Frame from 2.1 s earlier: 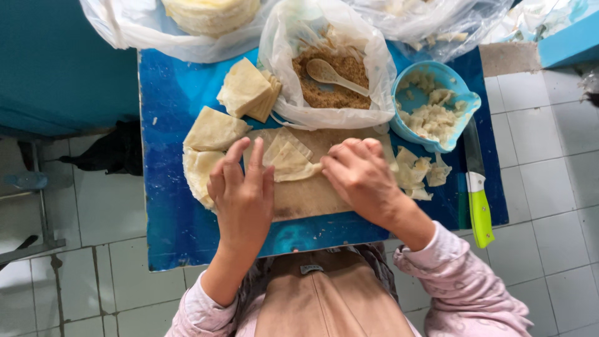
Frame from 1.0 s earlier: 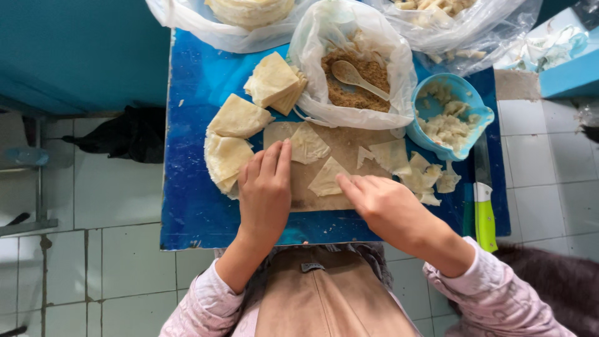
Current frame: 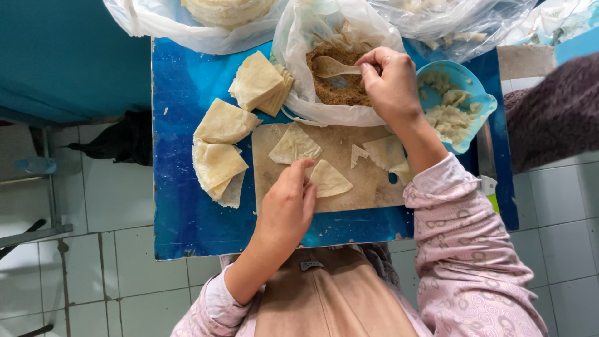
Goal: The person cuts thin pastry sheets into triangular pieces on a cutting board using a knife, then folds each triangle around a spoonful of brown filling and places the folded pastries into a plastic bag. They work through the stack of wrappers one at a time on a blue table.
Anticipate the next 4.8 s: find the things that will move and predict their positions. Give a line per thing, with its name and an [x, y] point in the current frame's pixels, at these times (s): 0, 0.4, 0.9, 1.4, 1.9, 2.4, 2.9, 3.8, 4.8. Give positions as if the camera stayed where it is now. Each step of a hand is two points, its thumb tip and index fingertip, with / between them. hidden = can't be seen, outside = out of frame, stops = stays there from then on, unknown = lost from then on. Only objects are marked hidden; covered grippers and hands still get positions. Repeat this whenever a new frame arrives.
small plastic spoon: [337, 68] [364, 95] [345, 184] [349, 179] [358, 56] [347, 73] stops
triangular pastry wrapper: [329, 180] [329, 180] [329, 180] [325, 183] [327, 183] [321, 177] [318, 174] stops
left hand: [313, 187]/[310, 162] [310, 194]/[303, 166] [309, 194]/[302, 168] [314, 194]/[309, 167] [317, 187]/[310, 175] [316, 188]/[311, 185] [314, 189]/[314, 169] [309, 199]/[316, 183] [313, 173]/[309, 171]
right hand: [364, 64]/[359, 64] [404, 95]/[394, 93] [377, 188]/[373, 184] [383, 181]/[378, 178] [383, 93]/[380, 82] [339, 186]/[342, 184] [323, 185]/[328, 173] [329, 186]/[334, 185] [325, 177]/[327, 172]

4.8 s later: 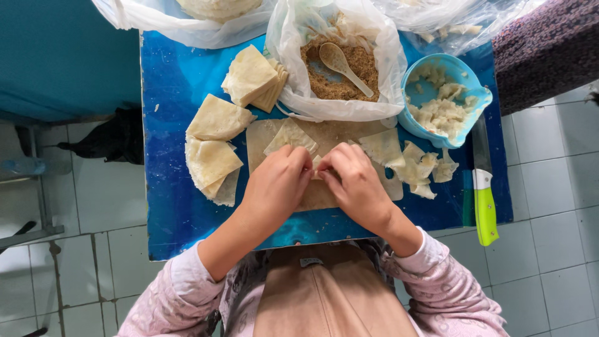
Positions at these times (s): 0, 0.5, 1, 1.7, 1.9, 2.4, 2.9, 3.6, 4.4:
triangular pastry wrapper: [316, 168] [316, 189] [318, 189] [319, 186] [319, 184] [310, 176] hidden hidden hidden
creased triangular pastry wrapper: [291, 139] [291, 139] [291, 139] [291, 139] [291, 139] [291, 139] [291, 139] [295, 135] [301, 172]
left hand: [310, 170]/[305, 168] [305, 207]/[305, 200] [300, 217]/[305, 186] [301, 208]/[307, 178] [309, 200]/[308, 169] [287, 176]/[265, 141] [263, 156]/[264, 133] [289, 154]/[281, 151] [285, 178]/[281, 153]
right hand: [321, 173]/[324, 168] [321, 204]/[321, 194] [322, 203]/[321, 193] [324, 193]/[324, 183] [327, 192]/[323, 176] [313, 182]/[312, 163] unknown

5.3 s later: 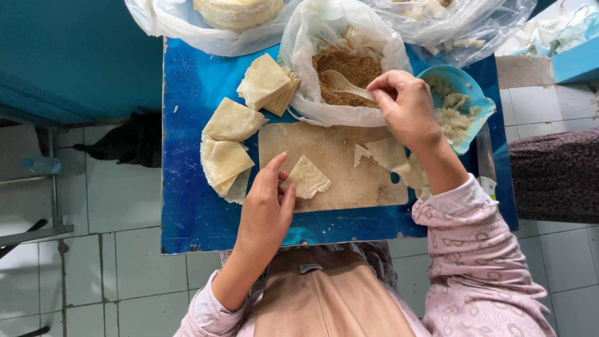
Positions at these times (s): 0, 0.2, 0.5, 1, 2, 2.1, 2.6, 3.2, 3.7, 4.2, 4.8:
small plastic spoon: [345, 86] [356, 83] [351, 129] [323, 182] [348, 77] stops
left hand: [294, 186]/[284, 154] [291, 186]/[281, 154] [290, 188]/[280, 157] [288, 192]/[276, 162] [293, 186]/[289, 175] [294, 184]/[291, 181] [294, 183]/[289, 170] [291, 199]/[293, 179] [294, 182]/[292, 176] [294, 180]/[291, 176] [286, 190]/[290, 181]
right hand: [377, 91]/[373, 88] [388, 90]/[384, 88] [389, 138]/[384, 133] [362, 207]/[351, 194] [314, 182]/[324, 177] [314, 182]/[321, 178] [310, 180]/[311, 172] [311, 186]/[310, 179] [307, 182]/[311, 179] [306, 178]/[308, 172] [306, 185]/[306, 178]

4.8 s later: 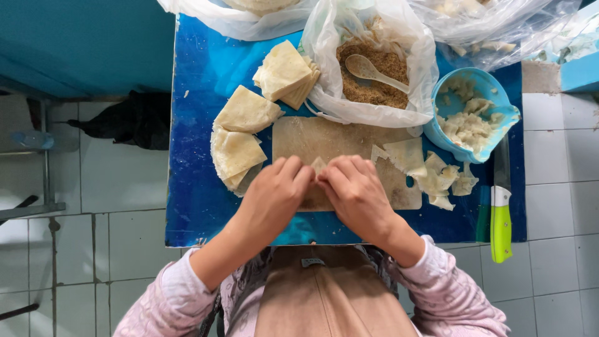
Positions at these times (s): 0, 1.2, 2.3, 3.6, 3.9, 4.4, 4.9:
creased triangular pastry wrapper: [318, 169] [320, 178] [356, 115] hidden hidden hidden hidden
small bunch of triangular pastry wrappers: hidden hidden hidden [270, 101] [277, 161] [283, 162] [269, 166]
left hand: [302, 190]/[307, 181] [313, 193]/[313, 160] [248, 161]/[210, 126] [235, 164]/[217, 127] [260, 153]/[283, 124] [279, 160]/[286, 133] [269, 164]/[277, 146]
right hand: [323, 186]/[324, 178] [325, 186]/[324, 170] [370, 127]/[373, 106] [279, 97]/[275, 91] [292, 155]/[285, 155] [308, 151]/[300, 150] [303, 161]/[303, 154]

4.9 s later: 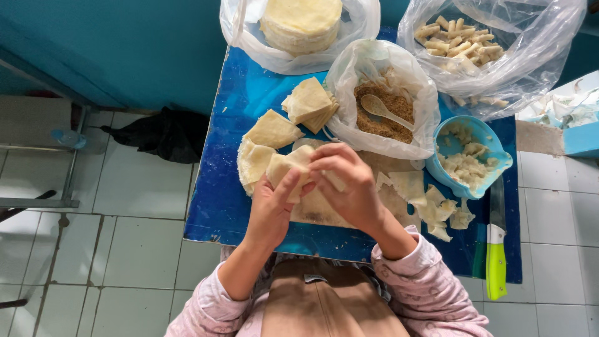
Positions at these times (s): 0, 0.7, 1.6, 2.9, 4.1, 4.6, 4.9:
small bunch of triangular pastry wrappers: [289, 172] [290, 173] [291, 188] [287, 161] [284, 171] [330, 187] [311, 183]
triangular pastry wrapper: hidden hidden [332, 146] [326, 165] [332, 156] stops
thin translucent pastry wrapper: hidden hidden hidden hidden [327, 172] [285, 182] [285, 182]
left hand: [290, 170]/[298, 158] [311, 177]/[308, 161] [276, 176]/[288, 165] [298, 162]/[304, 152] [271, 162]/[296, 139] [321, 176]/[341, 155] [301, 173]/[319, 150]
right hand: [319, 172]/[319, 166] [319, 175]/[317, 171] [355, 149]/[352, 148] [336, 162]/[338, 155] [348, 163]/[349, 158] [351, 205]/[363, 191] [339, 187]/[337, 183]

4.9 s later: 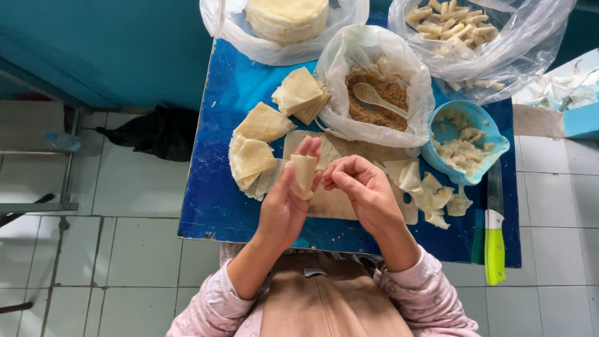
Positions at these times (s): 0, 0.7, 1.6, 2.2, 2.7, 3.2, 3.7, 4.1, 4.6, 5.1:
small bunch of triangular pastry wrappers: [303, 175] [298, 179] [305, 155] [311, 173] [354, 189] [352, 185] [366, 185] stops
thin translucent pastry wrapper: [272, 176] [272, 176] [272, 176] [272, 176] [272, 176] [283, 174] [302, 211] [364, 214] [371, 191] [372, 189]
left hand: [292, 165]/[310, 142] [307, 180]/[317, 164] [308, 157]/[307, 143] [301, 175]/[314, 161] [338, 199]/[341, 186] [272, 168]/[271, 160] [303, 203]/[308, 195] [356, 213]/[362, 190] [362, 187]/[367, 167] [358, 181]/[359, 170]
right hand: [331, 178]/[330, 174] [325, 193]/[323, 180] [333, 161]/[335, 154] [326, 180]/[328, 173] [361, 188]/[366, 174] [349, 181]/[353, 168] [344, 194]/[338, 181] [371, 216]/[367, 207] [381, 203]/[385, 185] [446, 192]/[451, 181]

